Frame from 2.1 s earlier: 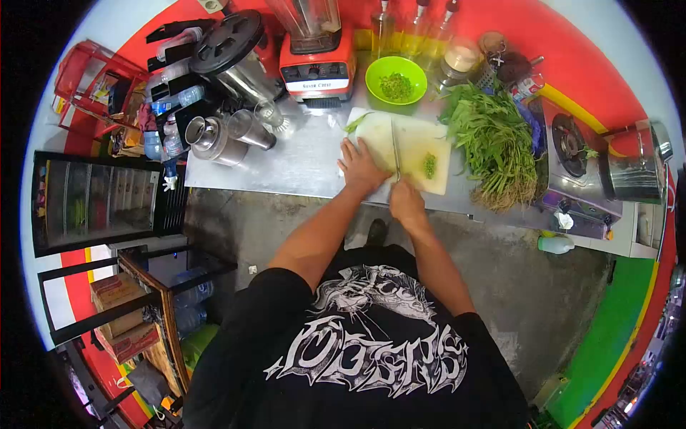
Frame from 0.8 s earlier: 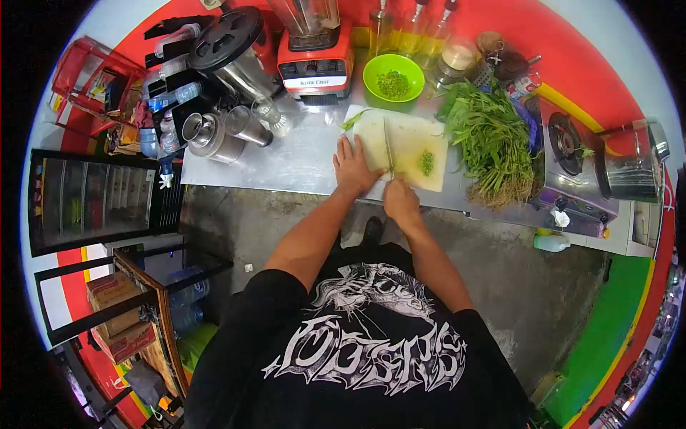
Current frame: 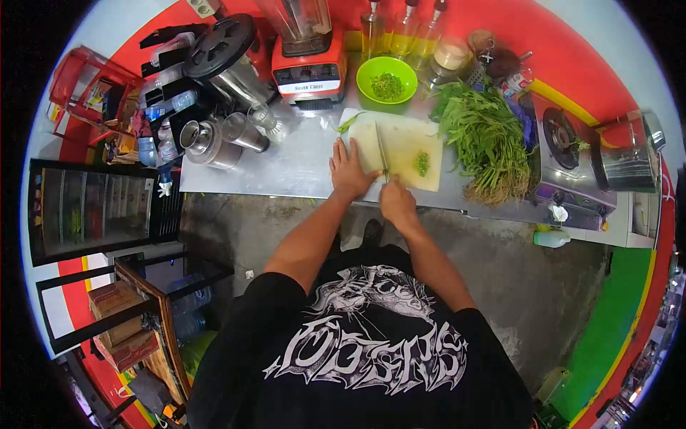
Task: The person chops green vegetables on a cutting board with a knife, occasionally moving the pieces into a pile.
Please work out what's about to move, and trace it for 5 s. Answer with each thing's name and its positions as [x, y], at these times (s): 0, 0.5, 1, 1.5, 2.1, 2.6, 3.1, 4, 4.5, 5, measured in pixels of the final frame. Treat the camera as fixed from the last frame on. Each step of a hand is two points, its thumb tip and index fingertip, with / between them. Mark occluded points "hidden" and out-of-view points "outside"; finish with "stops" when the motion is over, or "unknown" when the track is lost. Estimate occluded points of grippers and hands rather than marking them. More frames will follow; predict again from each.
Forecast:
kitchen knife: [382, 151] [381, 150] [379, 150] [379, 154] [377, 153] [376, 154] [419, 154] [425, 166] [413, 161] [400, 158]
whole green chili pepper: [347, 123] [347, 123] [347, 123] [347, 123] [347, 123] [347, 123] [347, 123] [359, 124] [384, 166] [375, 168]
left hand: [379, 170]/[350, 135] [378, 170]/[350, 136] [377, 173]/[351, 137] [376, 173]/[350, 136] [375, 173]/[350, 137] [370, 172]/[350, 138] [369, 172]/[352, 139] [354, 132]/[352, 128] [394, 165]/[392, 161] [379, 167]/[381, 161]
right hand: [387, 186]/[392, 183] [389, 186]/[393, 181] [386, 187]/[391, 182] [384, 190]/[390, 183] [378, 188]/[387, 183] [375, 186]/[385, 183] [412, 184]/[421, 183] [429, 196]/[434, 196] [420, 189]/[426, 187] [408, 188]/[414, 183]

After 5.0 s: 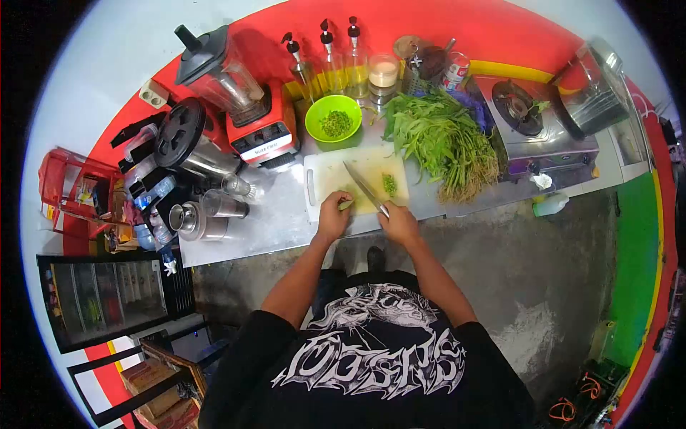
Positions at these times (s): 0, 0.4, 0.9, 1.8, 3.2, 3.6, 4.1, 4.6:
whole green chili pepper: [345, 204] [366, 209] [368, 218] [356, 204] stops
left hand: [348, 202]/[348, 196] [353, 192]/[354, 188] [362, 204]/[362, 196] [352, 214]/[361, 197] [347, 215]/[353, 194] [348, 215]/[354, 201] stops

